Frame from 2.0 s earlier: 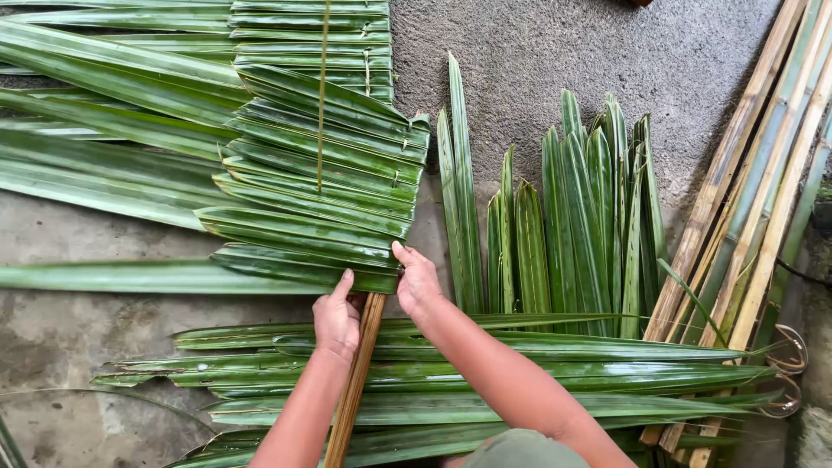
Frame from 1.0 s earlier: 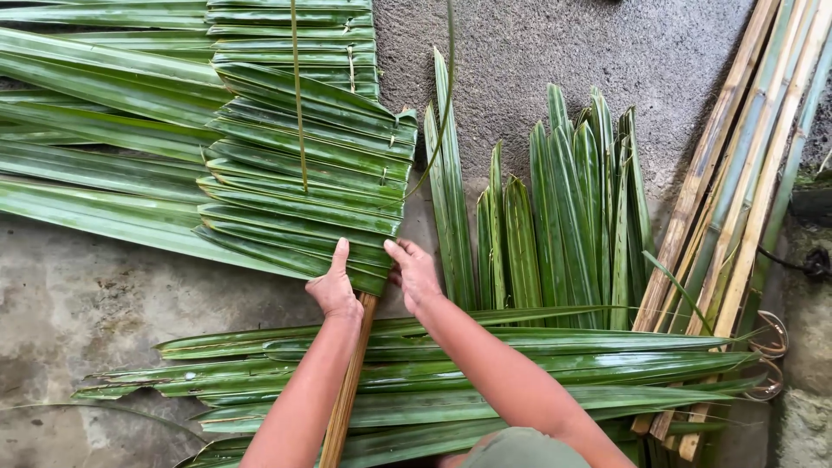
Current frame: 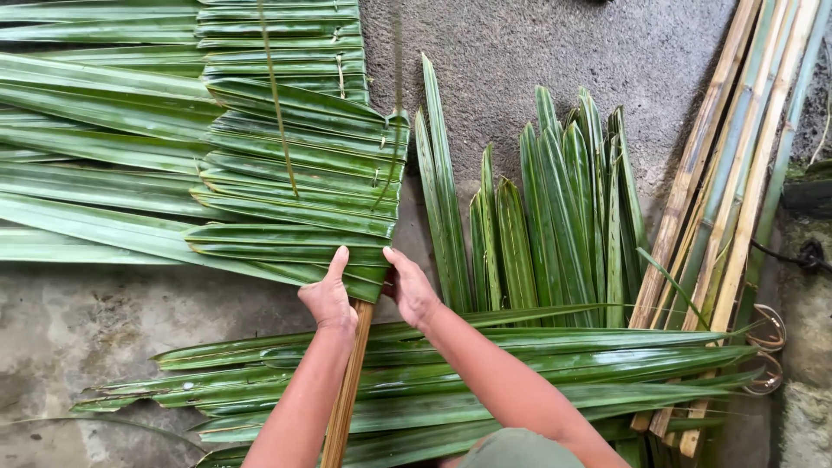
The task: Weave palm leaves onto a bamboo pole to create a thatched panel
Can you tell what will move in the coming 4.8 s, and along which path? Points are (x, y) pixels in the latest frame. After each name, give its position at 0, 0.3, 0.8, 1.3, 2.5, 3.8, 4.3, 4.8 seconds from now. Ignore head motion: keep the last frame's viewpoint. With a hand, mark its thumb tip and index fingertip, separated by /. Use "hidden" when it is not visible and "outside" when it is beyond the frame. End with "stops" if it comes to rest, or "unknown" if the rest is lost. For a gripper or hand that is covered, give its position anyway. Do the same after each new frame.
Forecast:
thatched palm leaf panel on bamboo pole: (289, 137) (277, 132) (269, 128) (275, 136) (278, 131) (276, 137) stops
folded green palm leaf: (208, 247) (190, 252) (170, 266) (195, 258) (198, 284) (183, 317) (205, 362) (205, 362)
folded green palm leaf: (211, 234) (190, 238) (175, 250) (195, 239) (204, 232) (202, 265) (190, 259) (192, 255)
left hand: (351, 252)/(327, 255) (342, 252)/(314, 256) (331, 254)/(304, 262) (323, 258)/(314, 273) (333, 278)/(329, 299) (316, 276)/(313, 262) (307, 282)/(291, 287) (287, 266)/(284, 279)
right hand: (383, 245)/(372, 245) (378, 247)/(350, 251) (371, 251)/(341, 253) (368, 258)/(354, 255) (367, 258)/(376, 252) (359, 264)/(350, 260) (362, 266)/(355, 259) (364, 264)/(362, 259)

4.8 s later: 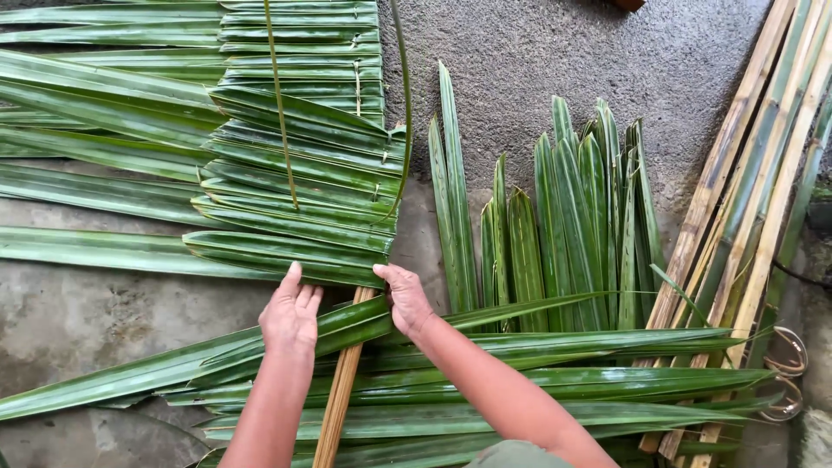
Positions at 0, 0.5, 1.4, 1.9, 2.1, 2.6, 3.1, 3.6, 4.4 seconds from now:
folded green palm leaf: (208, 251) (215, 244) (219, 221) (213, 241) (214, 244) (211, 237) (215, 229) (211, 229) (211, 235)
left hand: (301, 266)/(296, 279) (333, 261)/(319, 273) (331, 254)/(320, 265) (327, 260)/(320, 270) (326, 263)/(320, 272) (357, 261)/(332, 260) (361, 258)/(336, 255) (372, 256)/(342, 247) (370, 256)/(343, 251)
right hand: (376, 267)/(374, 261) (402, 235)/(399, 234) (384, 225)/(383, 225) (375, 294)/(385, 233) (377, 296)/(384, 234) (380, 286)/(384, 235) (381, 283)/(383, 230) (382, 279)/(381, 230) (371, 234)/(357, 236)

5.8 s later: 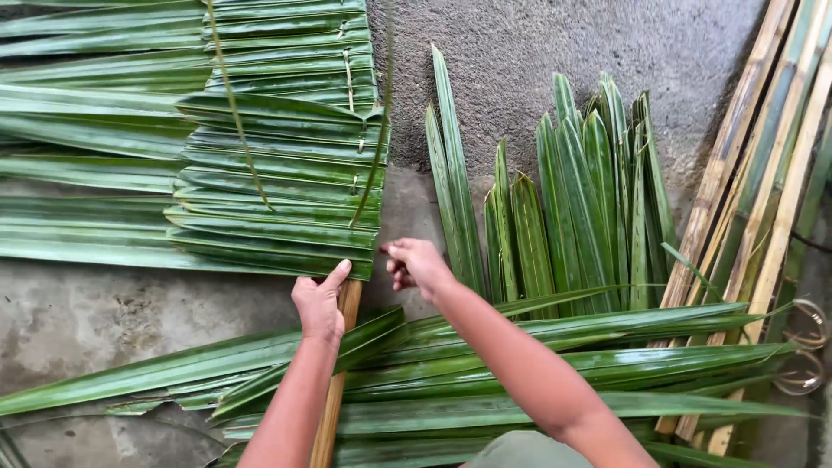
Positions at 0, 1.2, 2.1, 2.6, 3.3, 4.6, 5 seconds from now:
folded green palm leaf: (227, 360) (227, 360) (227, 360) (227, 360) (227, 360) (190, 300) (190, 274)
folded green palm leaf: (195, 246) (189, 237) (186, 244) (193, 232) (184, 231) (179, 238) (175, 240)
left hand: (348, 266)/(329, 264) (348, 255)/(350, 268) (327, 251)/(324, 252) (319, 240)/(325, 251) (314, 232)/(322, 252) (303, 307)/(300, 334) (339, 269)/(321, 267)
right hand: (389, 250)/(385, 249) (355, 279)/(360, 208) (360, 217)/(357, 218) (349, 235)/(355, 229) (353, 292)/(371, 271) (360, 269)/(359, 267) (354, 267)/(354, 266)

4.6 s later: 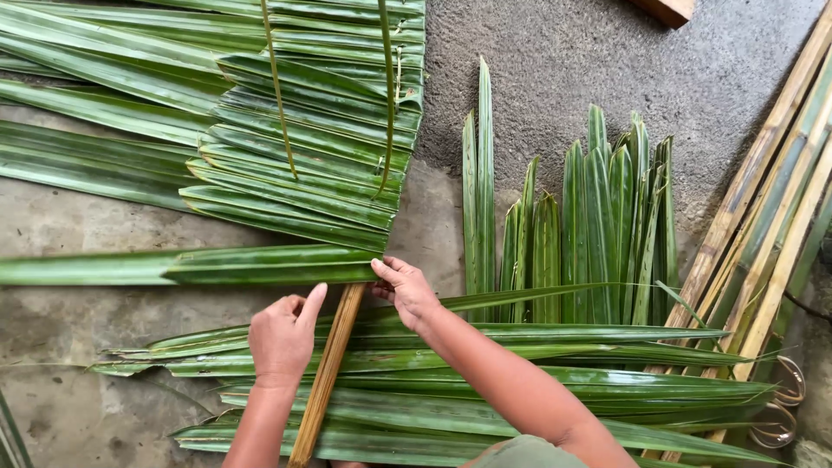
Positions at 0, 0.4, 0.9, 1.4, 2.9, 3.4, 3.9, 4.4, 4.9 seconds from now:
folded green palm leaf: (202, 266) (207, 241) (214, 211) stops
left hand: (323, 289)/(312, 315) (357, 258)/(338, 255) (354, 249)/(334, 244) (357, 253)/(337, 249) (353, 228)/(348, 230) (359, 222)/(344, 223) (358, 227)/(353, 226) (336, 215)/(341, 218) (357, 216)/(342, 216)
right hand: (375, 262)/(373, 260) (371, 259)/(369, 258) (381, 241)/(381, 237) (369, 281)/(386, 225) (350, 224)/(365, 217) (362, 219)/(365, 218) (359, 220)/(367, 216) (358, 218)/(369, 213) (399, 206)/(383, 203)

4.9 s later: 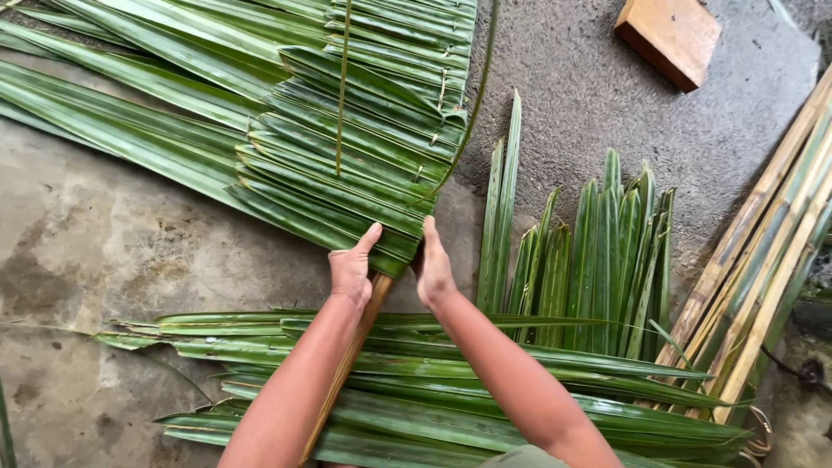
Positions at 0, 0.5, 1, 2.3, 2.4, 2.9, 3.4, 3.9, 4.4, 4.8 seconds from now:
long thin stitching strip: (484, 85) (484, 85) (484, 85) (484, 85) (484, 85) (484, 85) (484, 85) (515, 73) (455, 179) (575, 160)
left hand: (385, 221)/(367, 220) (384, 224)/(370, 224) (382, 221)/(367, 218) (393, 227)/(375, 224) (391, 227)/(374, 224) (393, 212)/(378, 222) (384, 225)/(365, 238) (396, 214)/(378, 225) (393, 207)/(376, 219) (388, 223)/(372, 233)
right hand: (427, 217)/(409, 212) (410, 246)/(410, 236) (385, 245)/(393, 241) (389, 227)/(396, 222) (389, 227)/(396, 221) (386, 224)/(394, 220) (415, 232)/(436, 225) (452, 189)/(447, 181) (326, 177)/(329, 170) (436, 124)/(440, 127)

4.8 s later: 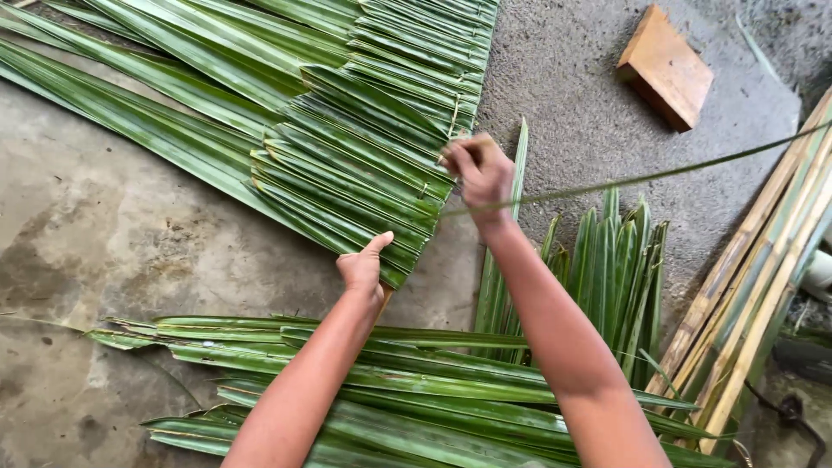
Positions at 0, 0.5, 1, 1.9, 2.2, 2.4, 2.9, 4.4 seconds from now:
long thin stitching strip: (598, 189) (523, 194) (407, 344) (410, 332) (424, 203) (395, 325) (395, 325) (329, 294)
right hand: (449, 144)/(453, 148) (407, 229)/(410, 231) (407, 233)/(407, 235) (399, 234)/(401, 237) (405, 235)/(408, 237) (459, 238)/(453, 230) (398, 254)/(405, 243) (402, 246)/(408, 232)

